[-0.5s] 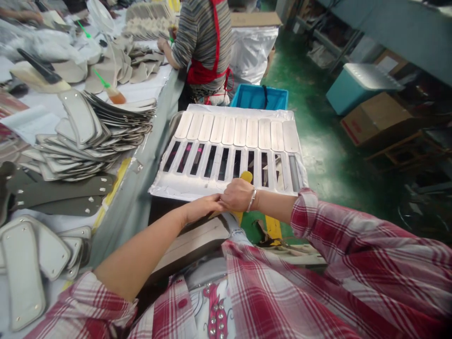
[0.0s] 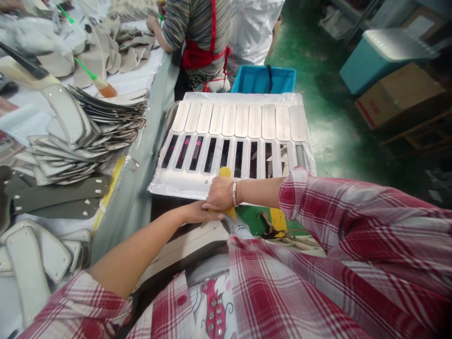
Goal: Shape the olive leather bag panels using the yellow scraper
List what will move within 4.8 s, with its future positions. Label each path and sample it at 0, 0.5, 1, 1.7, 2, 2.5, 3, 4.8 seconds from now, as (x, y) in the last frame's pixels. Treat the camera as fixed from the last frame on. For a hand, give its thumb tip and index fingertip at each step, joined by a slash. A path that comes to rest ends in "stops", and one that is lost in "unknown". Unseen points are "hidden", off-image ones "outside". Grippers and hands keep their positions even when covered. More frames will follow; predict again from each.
yellow scraper: (227, 192) (236, 197) (261, 218) (264, 263) (253, 249) (247, 240) (241, 240) (229, 201)
olive leather bag body with white bottom: (185, 247) (192, 247) (184, 250) (193, 257) (176, 256) (175, 258) (172, 253) (167, 260)
left hand: (225, 216)/(224, 214) (231, 217)/(229, 219) (204, 218)/(212, 218) (219, 238)/(214, 211) (220, 254)/(214, 210) (220, 242)/(216, 210) (215, 242)/(215, 209) (212, 251)/(209, 221)
right hand: (203, 207)/(214, 203) (211, 211)/(221, 207) (249, 201)/(256, 210) (252, 253)/(249, 247) (237, 246)/(238, 242) (233, 237)/(234, 236) (228, 234)/(231, 239) (216, 197)/(221, 200)

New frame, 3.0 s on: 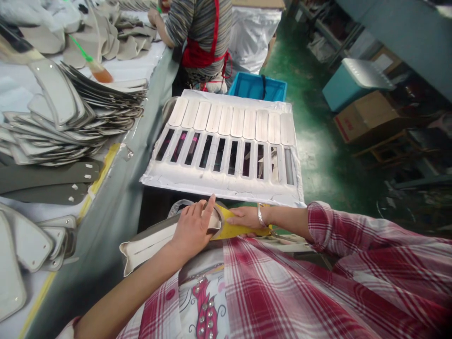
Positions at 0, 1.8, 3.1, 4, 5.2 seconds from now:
yellow scraper: (236, 226) (228, 189) (153, 224) (100, 218) hidden
olive leather bag body with white bottom: (169, 237) (162, 245) (159, 248) (161, 238) hidden
left hand: (212, 228)/(214, 197) (208, 237)/(207, 208) (109, 261)/(122, 239) (104, 253)/(129, 248) unknown
right hand: (225, 221)/(226, 226) (216, 184)/(219, 188) (141, 217)/(153, 212) (80, 264)/(107, 246) unknown

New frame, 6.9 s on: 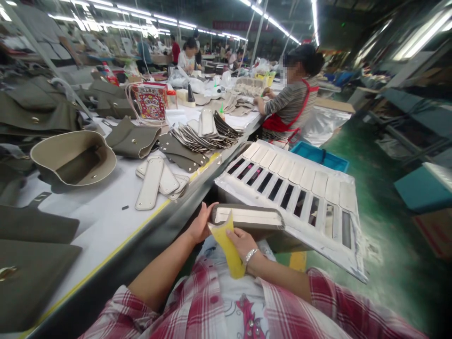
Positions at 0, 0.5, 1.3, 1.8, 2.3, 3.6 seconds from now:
yellow scraper: (229, 245) (214, 241) (226, 226) (226, 240) (231, 232) (295, 196)
olive leather bag body with white bottom: (249, 220) (249, 216) (253, 213) (255, 219) (258, 218) (261, 219)
left hand: (206, 203)/(219, 201) (211, 203)/(220, 202) (222, 200)/(222, 203) (241, 207)/(237, 207) (245, 207)/(235, 209) (247, 209)/(245, 206)
right hand: (226, 230)/(225, 237) (217, 229)/(213, 234) (227, 220)/(219, 231) (226, 228)/(224, 232) (232, 223)/(225, 229) (288, 193)/(287, 194)

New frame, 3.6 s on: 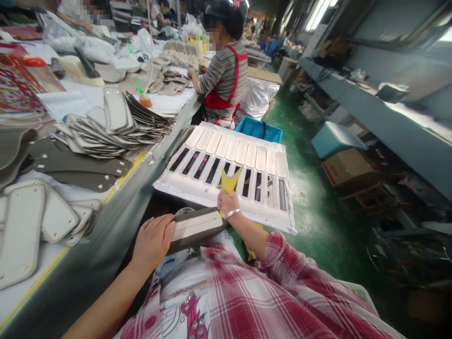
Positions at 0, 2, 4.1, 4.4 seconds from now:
yellow scraper: (228, 188) hidden hidden (244, 225)
olive leather bag body with white bottom: (194, 228) hidden (189, 231) (183, 234)
olive studded base panel with white backing: (21, 234) (21, 234) outside (154, 230)
left hand: (172, 225)/(174, 217) (104, 257)/(114, 240) outside (77, 289)/(99, 261)

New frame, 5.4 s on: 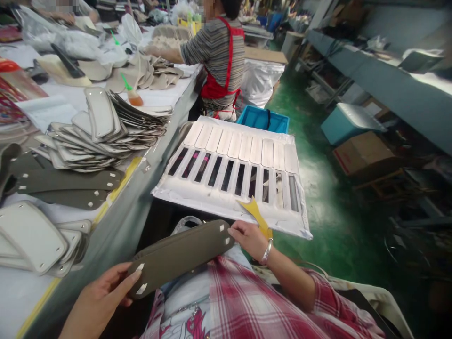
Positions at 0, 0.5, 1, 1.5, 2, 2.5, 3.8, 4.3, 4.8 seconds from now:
yellow scraper: (256, 216) (250, 221) (247, 222) (255, 215) (256, 216) (257, 218) (251, 221) (251, 213) (251, 213)
left hand: (138, 273)/(137, 268) (128, 270)/(125, 282) (125, 264)/(122, 278) (164, 255)/(159, 233) (225, 250)/(217, 222) (226, 248)/(218, 221) (142, 264)/(139, 262) (121, 270)/(120, 283) (121, 271)/(119, 283)
right hand: (228, 230)/(232, 237) (221, 228)/(227, 235) (215, 229)/(223, 236) (224, 227)/(229, 234) (227, 230)/(231, 234) (228, 229)/(232, 233) (207, 233)/(211, 216) (141, 285)/(138, 246) (142, 285)/(136, 249)

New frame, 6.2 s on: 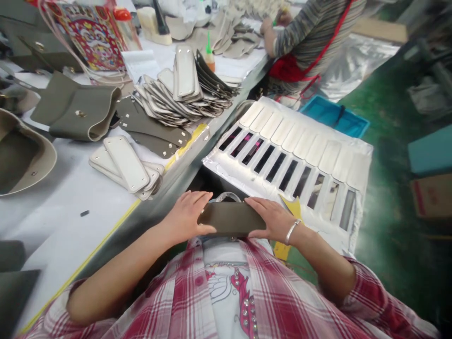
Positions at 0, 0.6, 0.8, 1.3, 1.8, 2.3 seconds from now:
olive studded base panel with white backing: (230, 218) (241, 218) (240, 220) (239, 222) (233, 221) (231, 218)
left hand: (213, 228)/(213, 195) (230, 232)/(228, 204) (231, 233)/(230, 204) (231, 238)/(242, 217) (252, 242)/(249, 220) (270, 233)/(272, 209)
right hand: (248, 236)/(243, 200) (253, 235)/(249, 204) (253, 237)/(248, 205) (253, 242)/(244, 214) (276, 226)/(274, 209) (279, 223)/(273, 208)

